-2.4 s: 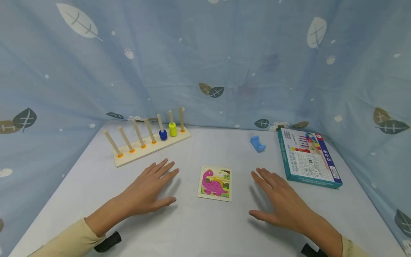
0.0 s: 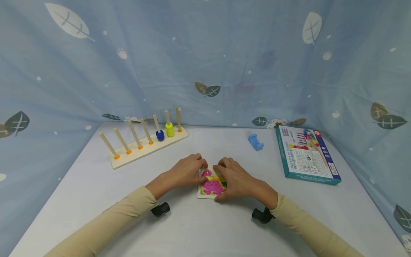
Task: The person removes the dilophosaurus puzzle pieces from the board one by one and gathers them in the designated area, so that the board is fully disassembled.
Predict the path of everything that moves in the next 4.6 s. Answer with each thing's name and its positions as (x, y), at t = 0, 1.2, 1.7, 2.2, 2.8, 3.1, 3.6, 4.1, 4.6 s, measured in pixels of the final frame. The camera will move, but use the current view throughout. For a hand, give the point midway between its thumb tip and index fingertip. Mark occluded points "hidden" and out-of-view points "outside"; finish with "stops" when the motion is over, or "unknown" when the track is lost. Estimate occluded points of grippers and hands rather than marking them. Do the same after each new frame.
pink dinosaur head puzzle piece: (207, 173) (207, 173) (208, 172) (207, 172) (207, 173) (207, 173) (207, 173) (207, 173) (192, 164)
left hand: (205, 176) (208, 175) (207, 175) (208, 175) (207, 175) (207, 175) (208, 175) (209, 175) (194, 165)
right hand: (212, 185) (212, 191) (212, 194) stops

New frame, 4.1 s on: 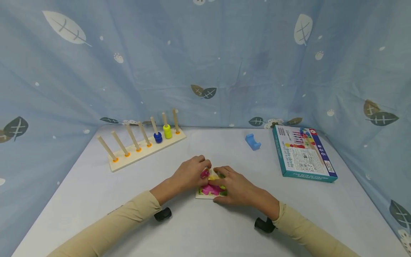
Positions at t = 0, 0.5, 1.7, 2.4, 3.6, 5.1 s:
pink dinosaur head puzzle piece: (205, 173) (190, 164) (167, 165) stops
left hand: (207, 175) (191, 166) (168, 168) (173, 166) (203, 174) (212, 175)

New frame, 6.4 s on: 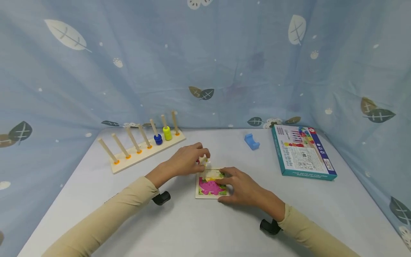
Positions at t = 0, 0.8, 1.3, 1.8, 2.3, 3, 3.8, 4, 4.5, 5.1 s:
pale cream puzzle piece: (204, 161) (182, 164) stops
left hand: (205, 165) (180, 167) (180, 168) (182, 170) (186, 167) (206, 170) (218, 171) stops

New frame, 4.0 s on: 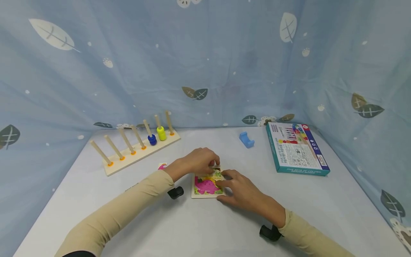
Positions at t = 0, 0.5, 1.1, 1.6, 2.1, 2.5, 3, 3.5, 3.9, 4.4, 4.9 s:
square wooden puzzle board: (208, 182) (208, 182) (208, 182) (208, 182) (208, 182) (208, 182) (209, 182) (215, 182) stops
green and dark foliage puzzle piece: (216, 171) (216, 171) (217, 170) (215, 172) (215, 172) (209, 165) (195, 165) (192, 166) (192, 167) hidden hidden
left hand: (215, 170) (215, 170) (217, 170) (215, 175) (216, 177) (208, 167) (195, 167) (192, 169) (191, 170) (200, 177) (209, 183)
right hand: (215, 195) (215, 195) (215, 195) (215, 195) (215, 195) (215, 195) (216, 195) (223, 194) (225, 193) (217, 189) (215, 189)

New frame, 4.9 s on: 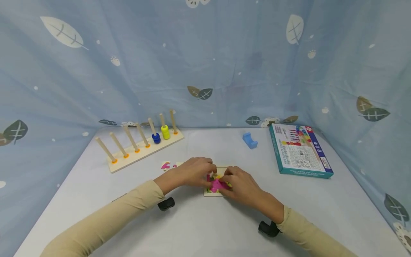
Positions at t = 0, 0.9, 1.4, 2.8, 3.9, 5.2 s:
pink and green dinosaur neck puzzle piece: (211, 178) (212, 178) (211, 176) (169, 170) (164, 175) (163, 175)
left hand: (212, 182) (213, 183) (213, 181) (172, 174) (165, 179) (215, 178)

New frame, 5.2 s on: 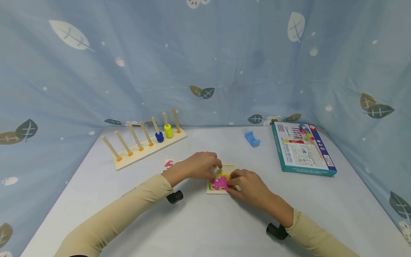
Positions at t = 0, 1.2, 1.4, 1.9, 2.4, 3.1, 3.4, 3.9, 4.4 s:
pink and yellow dinosaur back puzzle piece: (222, 178) (223, 174) (222, 175) (218, 170) (202, 165) (183, 168) (180, 171) stops
left hand: (217, 176) (225, 181) (225, 180) (221, 175) (203, 169) (184, 173) (181, 176) stops

